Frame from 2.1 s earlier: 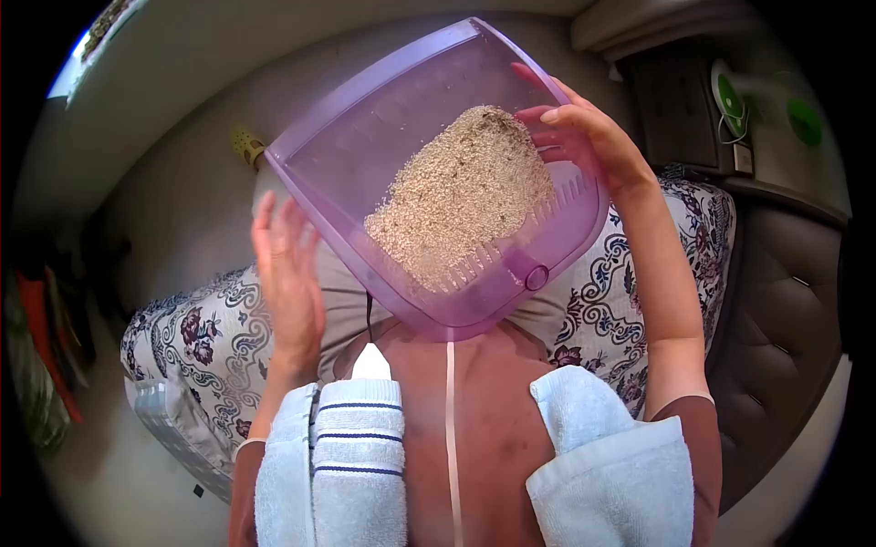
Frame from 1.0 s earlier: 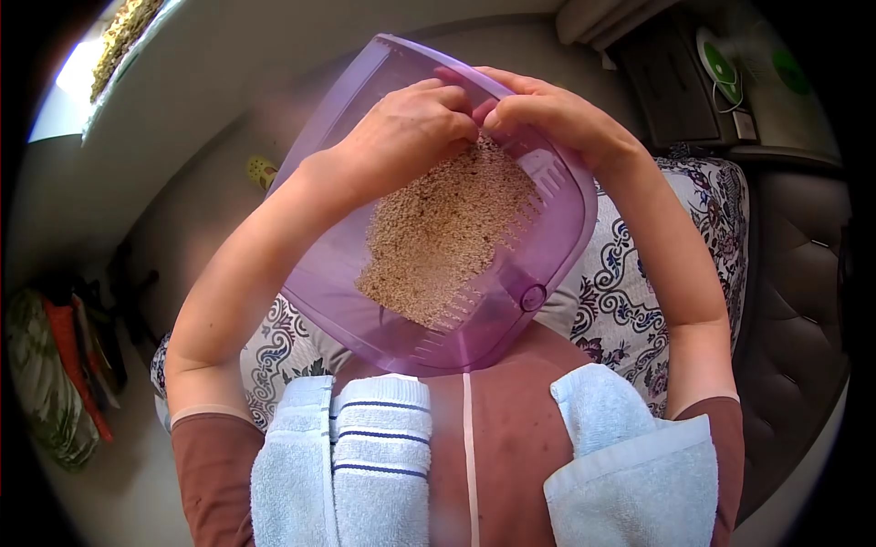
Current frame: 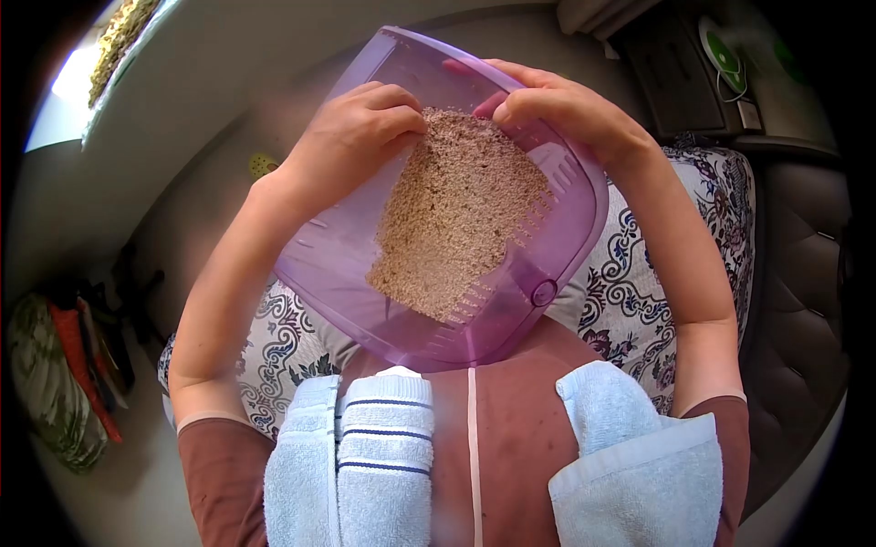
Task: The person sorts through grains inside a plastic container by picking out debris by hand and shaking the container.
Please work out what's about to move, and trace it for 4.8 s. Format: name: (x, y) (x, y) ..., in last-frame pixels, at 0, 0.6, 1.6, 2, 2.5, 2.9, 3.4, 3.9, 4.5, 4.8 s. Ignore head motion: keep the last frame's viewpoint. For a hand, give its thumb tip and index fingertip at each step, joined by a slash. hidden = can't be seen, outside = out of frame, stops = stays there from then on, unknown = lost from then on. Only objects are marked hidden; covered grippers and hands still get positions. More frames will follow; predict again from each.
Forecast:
translucent purple plastic container: (441, 205) (440, 198) (446, 191) stops
left hand: (413, 137)/(420, 127) (395, 131)/(398, 115) (380, 126)/(388, 110) (386, 118)/(393, 105) (304, 87)/(301, 71) (310, 81)/(308, 73) (410, 123)/(411, 115) (281, 86)/(294, 57) (441, 149)/(447, 133) (440, 148)/(442, 139)
right hand: (500, 115)/(458, 79) (505, 115)/(461, 82) (515, 112)/(472, 79) (513, 113)/(473, 77) (524, 115)/(485, 80) (528, 117)/(487, 82) (524, 115)/(482, 82) (529, 114)/(489, 79) (521, 114)/(479, 81) (521, 116)/(483, 84)

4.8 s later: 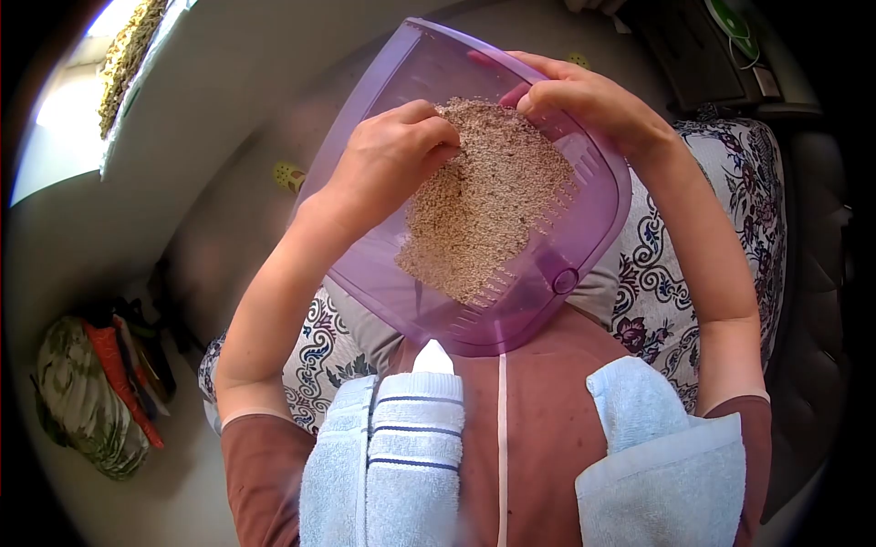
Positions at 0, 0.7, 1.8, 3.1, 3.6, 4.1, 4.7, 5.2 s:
translucent purple plastic container: (461, 191) (461, 192) (454, 189) (463, 177) (445, 161) (449, 160) (451, 166) (440, 150)
left hand: (448, 149)/(449, 139) (429, 143)/(441, 142) (439, 179)/(451, 165) (460, 131)/(458, 114) (314, 185)/(346, 163) (319, 175)/(325, 142) (319, 176)/(328, 139) (287, 177)/(296, 137)
right hand: (525, 108)/(483, 77) (524, 109)/(483, 77) (522, 112)/(481, 80) (542, 104)/(510, 60) (541, 119)/(523, 75) (577, 127)/(554, 99) (582, 139)/(552, 112) (595, 130)/(570, 93)

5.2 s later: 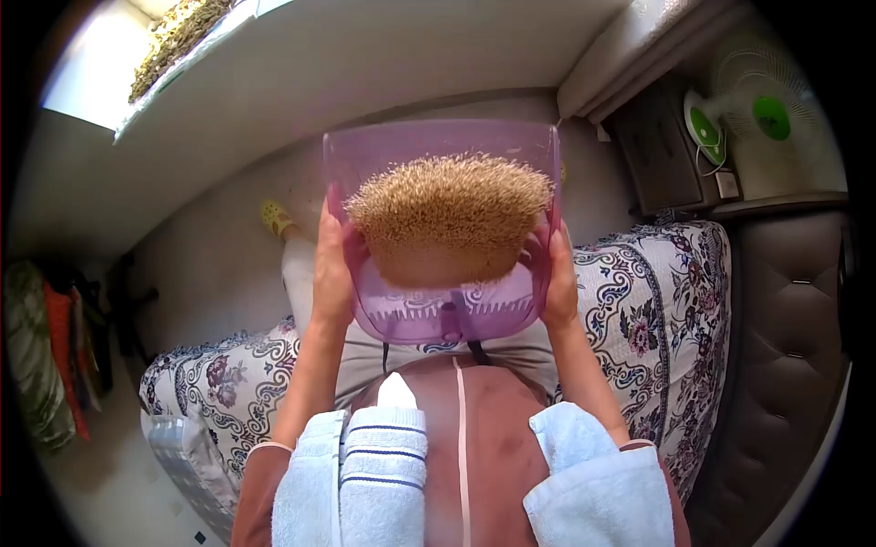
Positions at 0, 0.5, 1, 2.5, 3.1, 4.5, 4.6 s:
translucent purple plastic container: (443, 228) (439, 208) (442, 226) (448, 240) (444, 235) (447, 255) (450, 251)
left hand: (325, 216)/(331, 186) (267, 224)/(289, 174) (304, 226)/(317, 191) (342, 223)/(350, 194) (334, 224)/(340, 194) (350, 231)/(354, 208) (347, 230)/(357, 214)
right hand: (559, 230)/(545, 200) (599, 224)/(575, 175) (582, 211)/(556, 174) (556, 242)/(535, 218) (553, 232)/(533, 208) (549, 242)/(532, 218) (554, 221)/(539, 199)

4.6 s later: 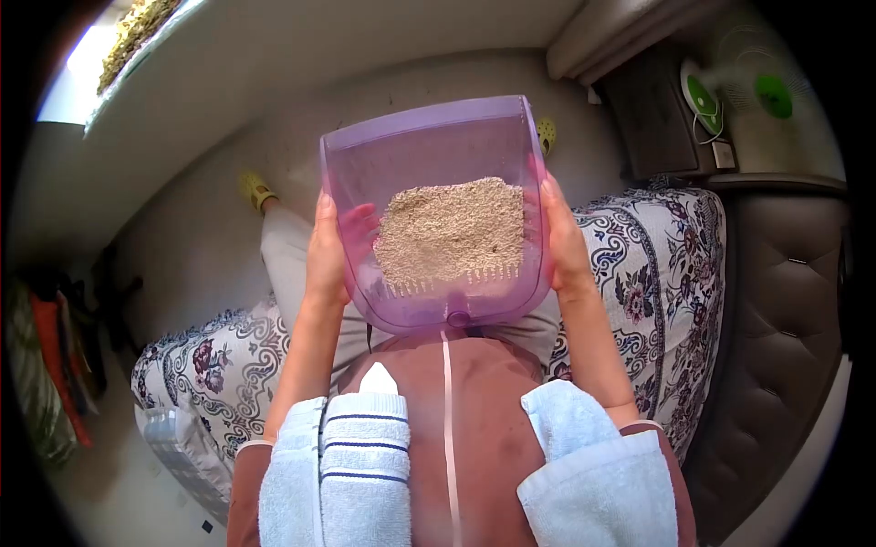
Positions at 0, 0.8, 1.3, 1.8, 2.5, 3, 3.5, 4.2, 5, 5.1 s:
translucent purple plastic container: (438, 215) (441, 180) (436, 213) (424, 213) (426, 204) (427, 201) (401, 199) (425, 196) (416, 206) (422, 204)
left hand: (323, 197)/(334, 180) (276, 191)/(294, 158) (324, 194)/(332, 175) (315, 196)/(320, 171) (312, 189)/(321, 164) (302, 194)/(311, 158) (297, 185)/(304, 166) (340, 185)/(332, 165) (323, 190)/(320, 171) (327, 191)/(323, 172)
right hand: (553, 182)/(535, 158) (593, 144)/(563, 105) (549, 187)/(530, 164) (533, 194)/(513, 171) (540, 191)/(521, 164) (549, 201)/(533, 171) (489, 186)/(494, 154) (520, 162)/(503, 141) (502, 168)/(494, 152) (510, 168)/(499, 152)

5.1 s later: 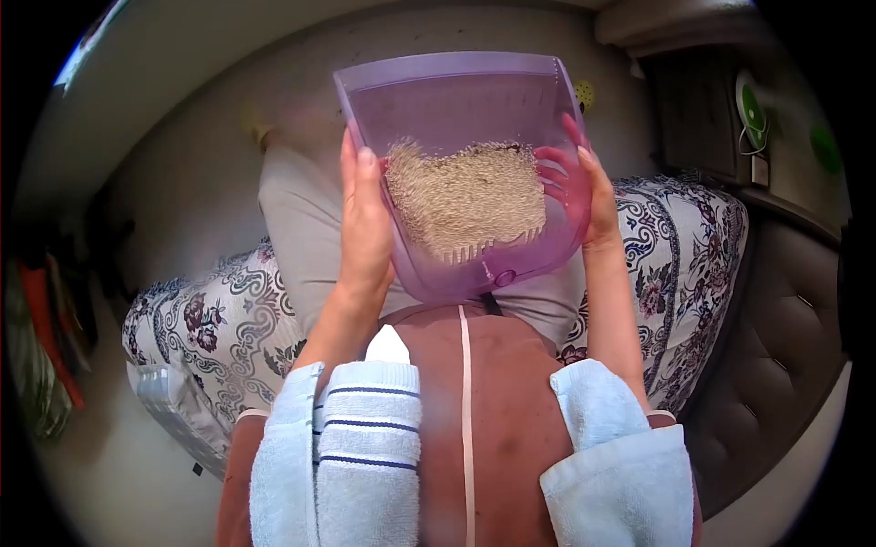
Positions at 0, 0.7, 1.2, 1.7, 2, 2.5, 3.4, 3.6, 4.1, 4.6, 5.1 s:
translucent purple plastic container: (467, 174) (446, 180) (458, 188) (463, 188) (443, 186) (462, 185) (465, 193) (424, 194) (436, 191) (450, 179) (468, 181)
left hand: (349, 148)/(343, 119) (331, 157)/(335, 134) (362, 165)/(357, 140) (370, 170)/(366, 147) (333, 164)/(332, 141) (358, 165)/(349, 134) (359, 172)/(359, 151) (315, 170)/(326, 151) (322, 177)/(327, 160) (340, 175)/(329, 146) (335, 222)/(323, 187)
right hand: (574, 149)/(557, 123) (548, 156)/(539, 133) (561, 154)/(543, 134) (566, 162)/(552, 137) (547, 161)/(535, 139) (567, 159)/(552, 135) (561, 159)/(542, 148) (527, 173)/(520, 143) (534, 156)/(525, 134) (559, 148)/(540, 122) (561, 129)/(536, 89)

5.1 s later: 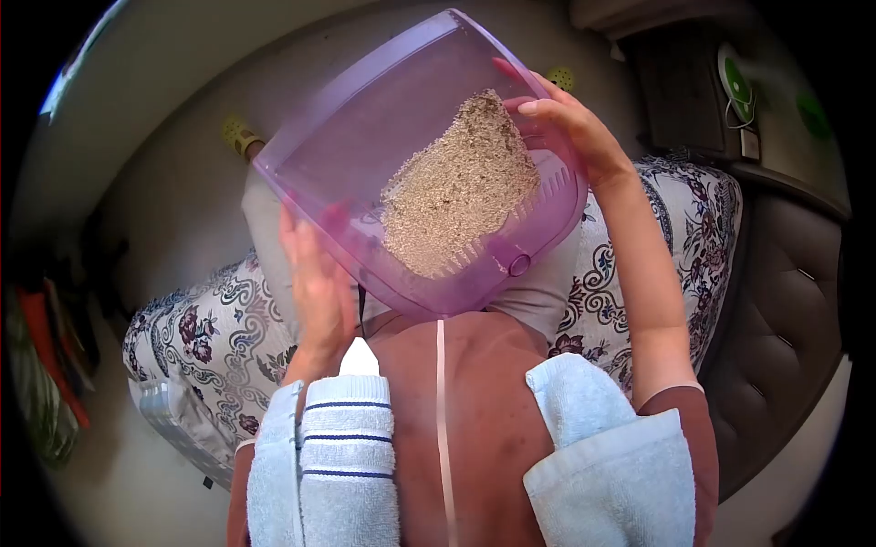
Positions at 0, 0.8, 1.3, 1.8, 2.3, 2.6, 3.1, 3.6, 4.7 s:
translucent purple plastic container: (431, 170) (448, 199) (426, 215) stops
left hand: (301, 221)/(292, 190) (495, 147)/(504, 132) (480, 160)/(482, 139) (474, 156)/(468, 131) (467, 157)/(458, 141) (415, 143)/(424, 150) (413, 149)/(418, 156) (404, 144)/(425, 159) (420, 189)/(422, 177)
right hand: (524, 107)/(498, 71) (504, 111)/(458, 74) (486, 127)/(439, 84) (474, 133)/(425, 89) (482, 130)/(436, 83) (477, 132)/(433, 85) (481, 136)/(437, 88) stops

